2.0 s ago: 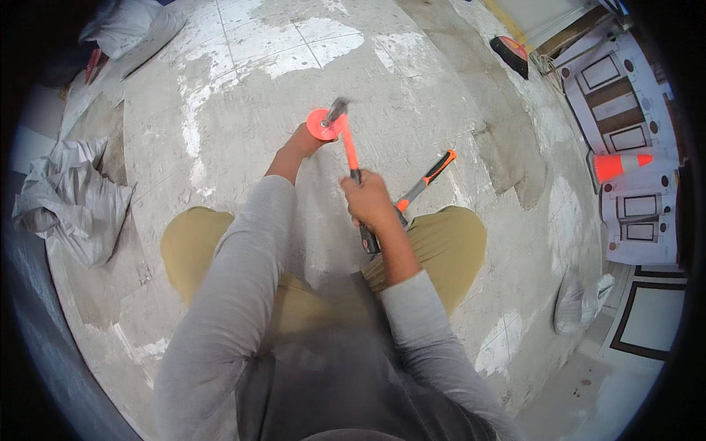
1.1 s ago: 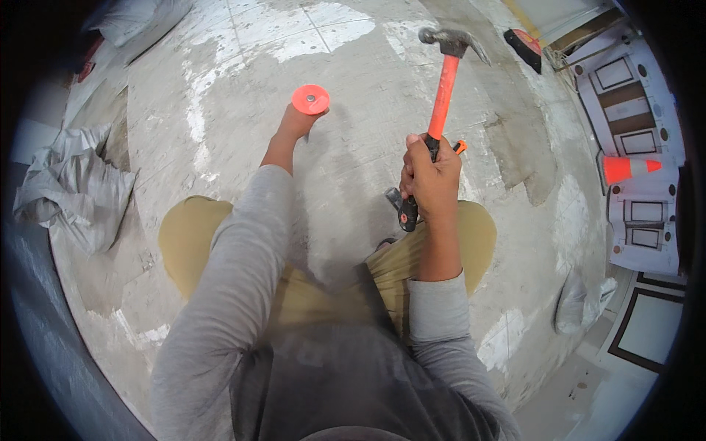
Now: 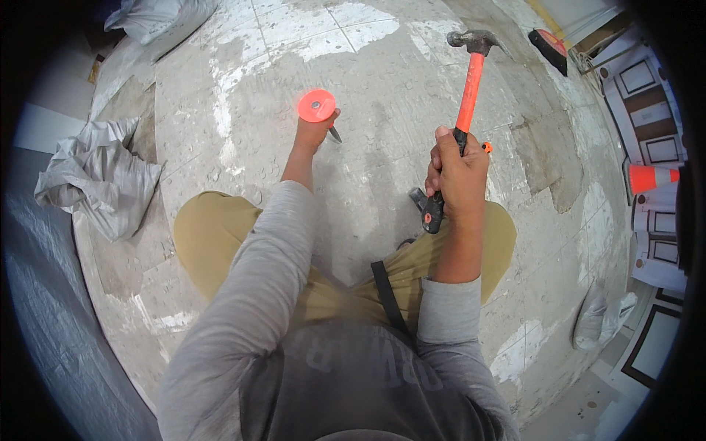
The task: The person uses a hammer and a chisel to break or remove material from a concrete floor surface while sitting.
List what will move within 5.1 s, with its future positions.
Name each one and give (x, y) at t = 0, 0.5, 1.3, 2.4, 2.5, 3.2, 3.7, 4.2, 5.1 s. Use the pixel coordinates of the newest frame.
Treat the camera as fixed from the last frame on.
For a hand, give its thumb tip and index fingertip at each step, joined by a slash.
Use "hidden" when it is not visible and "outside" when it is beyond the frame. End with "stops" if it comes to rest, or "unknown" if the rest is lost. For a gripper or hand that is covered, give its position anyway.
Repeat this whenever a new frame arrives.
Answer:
chisel with orange hand guard: (318, 110) (344, 118) (365, 116) (338, 102) (340, 106) (374, 116) (386, 129) (377, 114) (394, 129)
claw hammer with orange and black handle: (463, 121) (469, 116) (399, 147) (417, 139) (415, 138) (490, 109) (458, 126) (403, 144) (451, 116)
left hand: (338, 112)/(329, 106) (358, 129)/(352, 115) (375, 129)/(372, 114) (352, 109)/(346, 95) (355, 114)/(349, 100) (383, 125)/(377, 116) (389, 130)/(388, 123) (383, 116)/(378, 109) (397, 132)/(397, 125)
right hand: (441, 129)/(440, 143) (448, 128)/(442, 140) (388, 158)/(388, 166) (398, 149)/(401, 162) (396, 151)/(399, 163) (464, 110)/(453, 119) (450, 133)/(446, 146) (399, 149)/(401, 159) (436, 126)/(437, 141)

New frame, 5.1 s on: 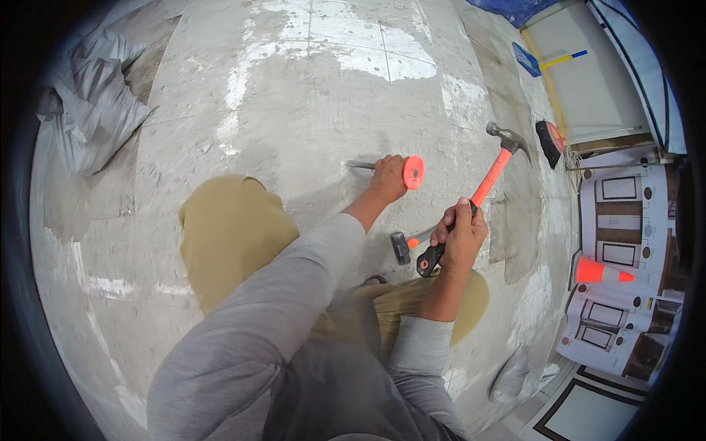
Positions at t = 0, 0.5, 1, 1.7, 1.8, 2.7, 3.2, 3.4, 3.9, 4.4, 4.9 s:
chisel with orange hand guard: (400, 171) (390, 165) (384, 149) (375, 139) (371, 137) (373, 140) (385, 150) (381, 141) (380, 140) (384, 143) (390, 147)
claw hammer with orange and black handle: (479, 195) (475, 196) (484, 192) (415, 185) (465, 163) (405, 193) (409, 199) (507, 170) (480, 174) (489, 177) (504, 193)
left hand: (403, 175)/(404, 168) (397, 169)/(393, 163) (390, 151)/(385, 144) (383, 141)/(378, 126) (378, 144)/(373, 129) (385, 140)/(381, 126) (394, 148)/(388, 134) (389, 146)/(380, 130) (388, 144)/(381, 130) (390, 145)/(383, 131) (396, 151)/(391, 144)
right hand: (464, 198)/(458, 210) (461, 199)/(453, 211) (468, 200)/(456, 209) (408, 190)/(405, 201) (449, 176)/(439, 189) (401, 193)/(400, 203) (400, 200)/(401, 212) (474, 174)/(464, 191) (451, 178)/(446, 192) (461, 180)/(455, 193) (481, 193)/(470, 200)

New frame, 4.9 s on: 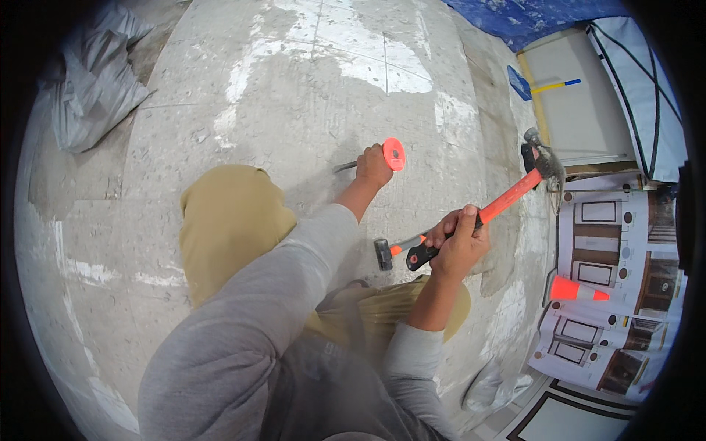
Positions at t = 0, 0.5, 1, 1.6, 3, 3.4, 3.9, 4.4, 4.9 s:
chisel with orange hand guard: (384, 157) (378, 153) (361, 160) (394, 196) (354, 194) (373, 210) (377, 203) (314, 131) (340, 144)
claw hammer with orange and black handle: (493, 208) (499, 210) (436, 194) (492, 220) (499, 230) (496, 226) (518, 249) (520, 270) (508, 255)
left hand: (388, 161)/(384, 154) (383, 157)/(378, 150) (371, 163)/(370, 157) (398, 201)/(396, 194) (362, 203)/(360, 195) (379, 217)/(376, 208) (384, 210)/(384, 199) (327, 127)/(320, 122) (356, 148)/(350, 144)
right hand: (471, 206)/(461, 212) (486, 212)/(468, 218) (421, 201)/(417, 212) (479, 219)/(469, 228) (486, 227)/(475, 235) (484, 223)/(473, 231) (507, 245)/(495, 252) (512, 265)/(501, 272) (498, 252)/(487, 260)

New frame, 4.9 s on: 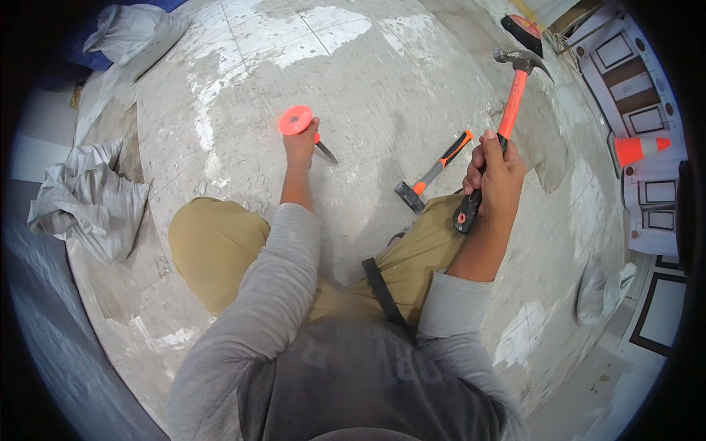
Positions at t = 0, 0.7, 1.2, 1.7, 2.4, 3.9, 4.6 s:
chisel with orange hand guard: (301, 126) (341, 131) (353, 133) (352, 134) (347, 135) (311, 133) (317, 136)
claw hammer with orange and black handle: (505, 129) (426, 133) (501, 120) (455, 111) (375, 184) hidden (616, 125)
left hand: (317, 119)/(310, 119) (356, 143)/(348, 130) (357, 147)/(353, 133) (355, 146)/(351, 135) (359, 144)/(355, 133) (325, 131)/(318, 123) (327, 134)/(322, 129)
right hand: (489, 132)/(483, 148) (412, 151)/(413, 160) (428, 139)/(428, 144) (407, 140)/(413, 149) (372, 191)/(382, 196) (465, 243)/(467, 245) (612, 184)/(622, 139)

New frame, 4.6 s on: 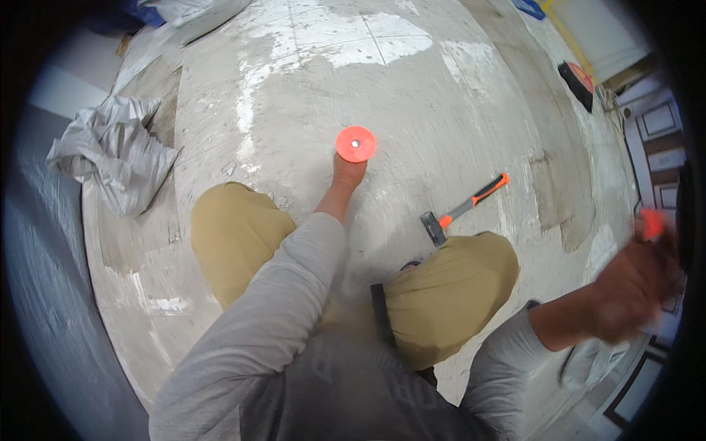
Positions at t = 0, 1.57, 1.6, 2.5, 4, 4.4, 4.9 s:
chisel with orange hand guard: (355, 146) (346, 144) (349, 144) (332, 141) (404, 158) (401, 153) (399, 151)
claw hammer with orange and black handle: (653, 226) hidden hidden hidden (428, 260) stops
small sledgehammer with grey, orange and black handle: (462, 208) (468, 208) (468, 211) (463, 216) (401, 229) (355, 219) (368, 211)
left hand: (367, 146)/(362, 140) (361, 144)/(356, 143) (365, 145)/(360, 143) (348, 141)/(344, 138) (410, 160)/(404, 151) (411, 155)/(401, 142) (405, 152)/(401, 144)
right hand: (631, 283)/(654, 241) (484, 207)/(478, 187) (481, 217)/(473, 196) (468, 222)/(467, 212) (469, 220)/(463, 224) (433, 214)/(430, 222) (421, 207)/(421, 220)

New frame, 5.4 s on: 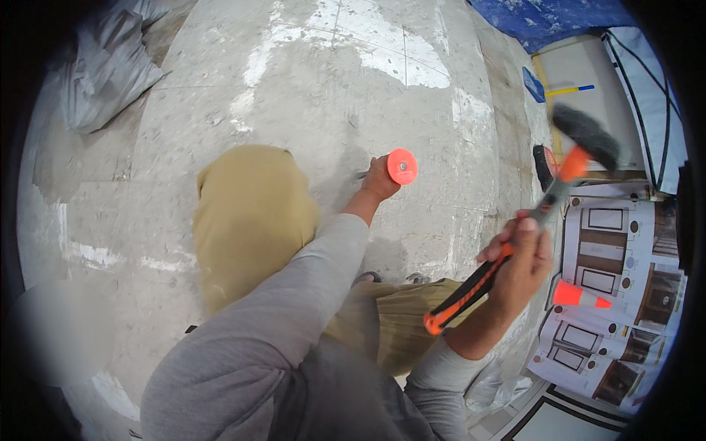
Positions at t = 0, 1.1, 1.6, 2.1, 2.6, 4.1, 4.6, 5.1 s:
chisel with orange hand guard: (397, 168) (410, 194) (403, 172) (403, 179) (404, 170) (399, 183) (409, 190) (407, 189)
small sledgehammer with grey, orange and black handle: (533, 222) (469, 241) (503, 236) (420, 240) (466, 227) (440, 253) (447, 259) (488, 256)
left hand: (401, 174)/(402, 163) (416, 200)/(413, 191) (409, 175)/(407, 169) (414, 175)/(412, 167) (408, 173)/(407, 166) (410, 190)/(407, 182) (416, 197)/(413, 189) (414, 194)/(411, 187)
right hand: (529, 219)/(517, 217) (465, 238)/(457, 247) (497, 235)/(488, 241) (413, 227)/(414, 238) (455, 220)/(452, 230) (437, 243)/(433, 252) (447, 245)/(444, 254) (485, 248)/(479, 254)

